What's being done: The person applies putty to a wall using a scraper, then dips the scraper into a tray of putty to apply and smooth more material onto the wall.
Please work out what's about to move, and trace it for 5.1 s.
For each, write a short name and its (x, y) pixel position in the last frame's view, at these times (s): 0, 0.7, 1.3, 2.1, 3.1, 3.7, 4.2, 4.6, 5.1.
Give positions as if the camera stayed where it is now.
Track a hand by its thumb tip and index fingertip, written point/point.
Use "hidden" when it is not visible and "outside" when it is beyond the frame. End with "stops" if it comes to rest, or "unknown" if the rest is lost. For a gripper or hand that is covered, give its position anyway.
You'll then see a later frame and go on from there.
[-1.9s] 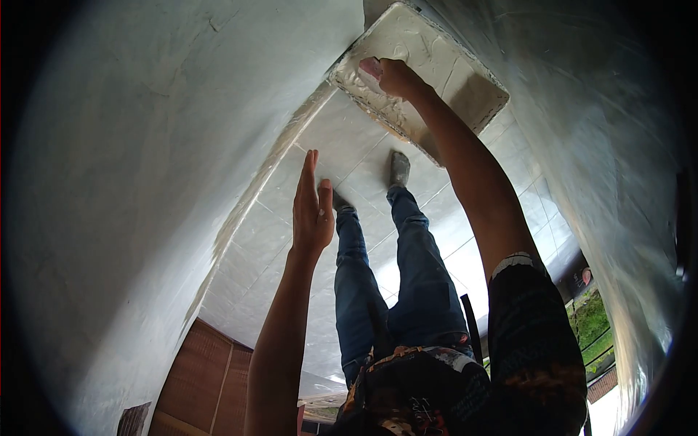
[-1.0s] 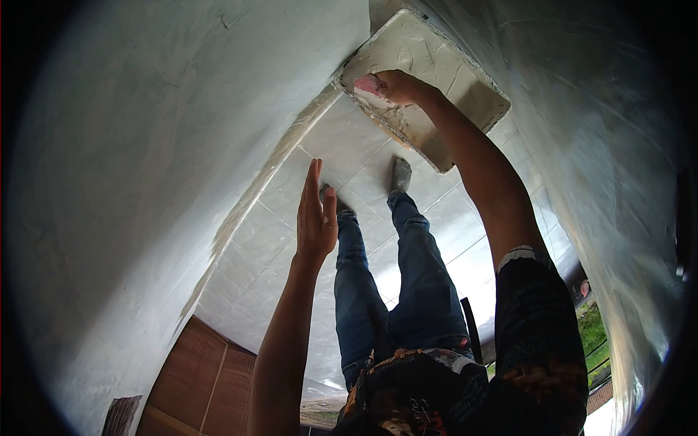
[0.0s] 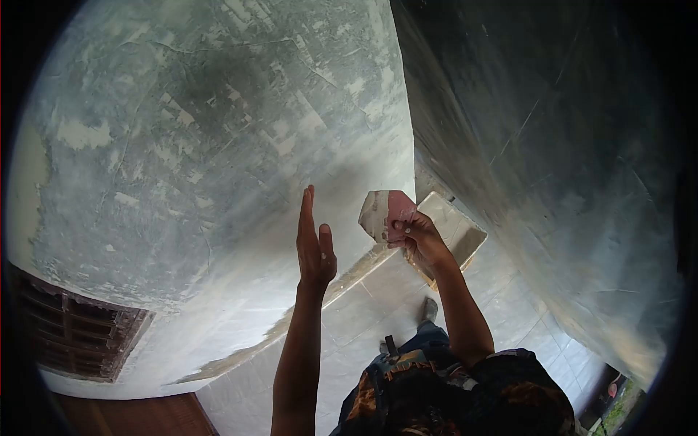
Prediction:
pink plastic putty scraper: (386, 215) (292, 247) (134, 118) (56, 113) hidden (73, 76) (68, 79) hidden (44, 102)
left hand: (323, 225)/(305, 189) (189, 296)/(155, 251) (86, 223)/(59, 192) (65, 189)/(39, 176) unknown
right hand: (395, 225)/(389, 218) (305, 260)/(299, 250) (150, 147)/(138, 123) (79, 107)/(49, 114) unknown

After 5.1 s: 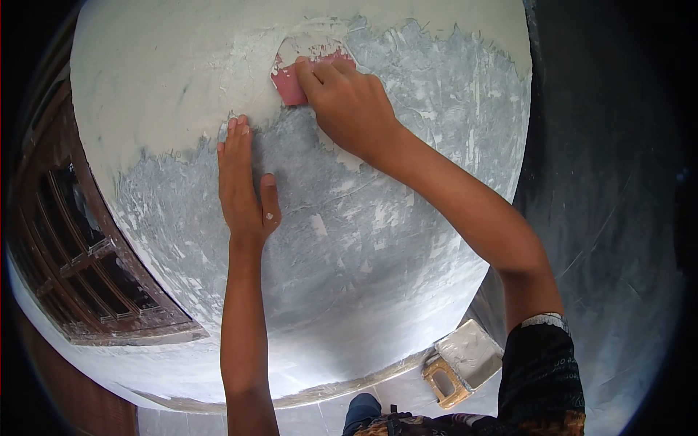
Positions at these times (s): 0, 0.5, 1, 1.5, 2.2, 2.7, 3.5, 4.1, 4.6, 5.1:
pink plastic putty scraper: (306, 69) (332, 71) (318, 112) (308, 136) (304, 46) (333, 40) (314, 86) (322, 47) (331, 55) (340, 56)
right hand: (318, 98)/(306, 70) (343, 102)/(329, 73) (334, 128)/(321, 98) (322, 152)/(305, 119) (322, 78)/(304, 51) (347, 69)/(335, 37) (336, 114)/(322, 80) (345, 76)/(328, 48) (346, 87)/(332, 54) (351, 88)/(341, 54)

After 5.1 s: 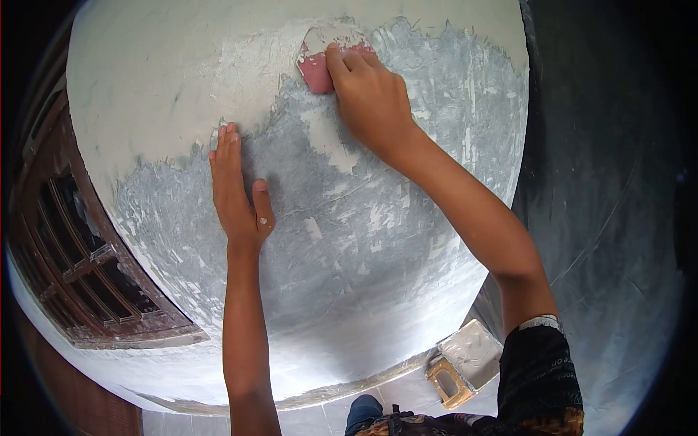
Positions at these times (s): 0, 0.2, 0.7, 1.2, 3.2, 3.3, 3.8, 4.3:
pink plastic putty scraper: (330, 59) (307, 148) (302, 133) (292, 117) (260, 98) (288, 41) (288, 41) (269, 55)
right hand: (343, 90)/(332, 56) (330, 159)/(313, 123) (324, 151)/(308, 115) (314, 142)/(297, 108) (276, 136)/(262, 96) (300, 84)/(292, 48) (297, 82)/(292, 50) (283, 93)/(275, 58)

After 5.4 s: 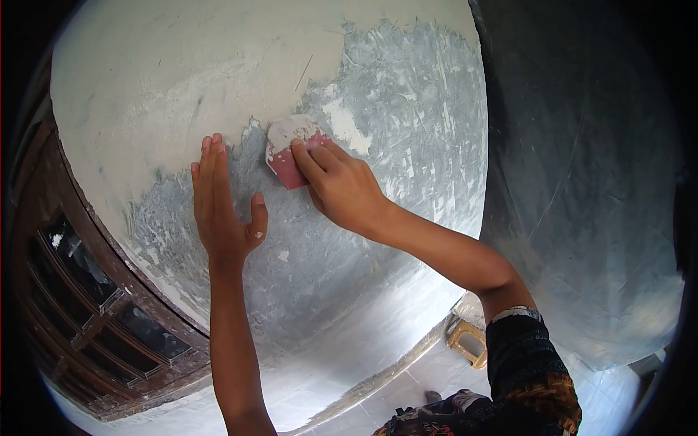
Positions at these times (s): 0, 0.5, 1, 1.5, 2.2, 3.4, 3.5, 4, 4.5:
pink plastic putty scraper: (296, 149) (293, 164) (295, 172) (302, 152) (315, 91) (320, 132) (318, 136) (306, 145) (309, 155)
right hand: (317, 162)/(300, 128) (316, 175)/(299, 143) (320, 180)/(298, 150) (324, 171)/(305, 136) (330, 127)/(318, 89) (337, 150)/(324, 116) (340, 156)/(323, 121) (331, 162)/(312, 131) (333, 174)/(310, 144)

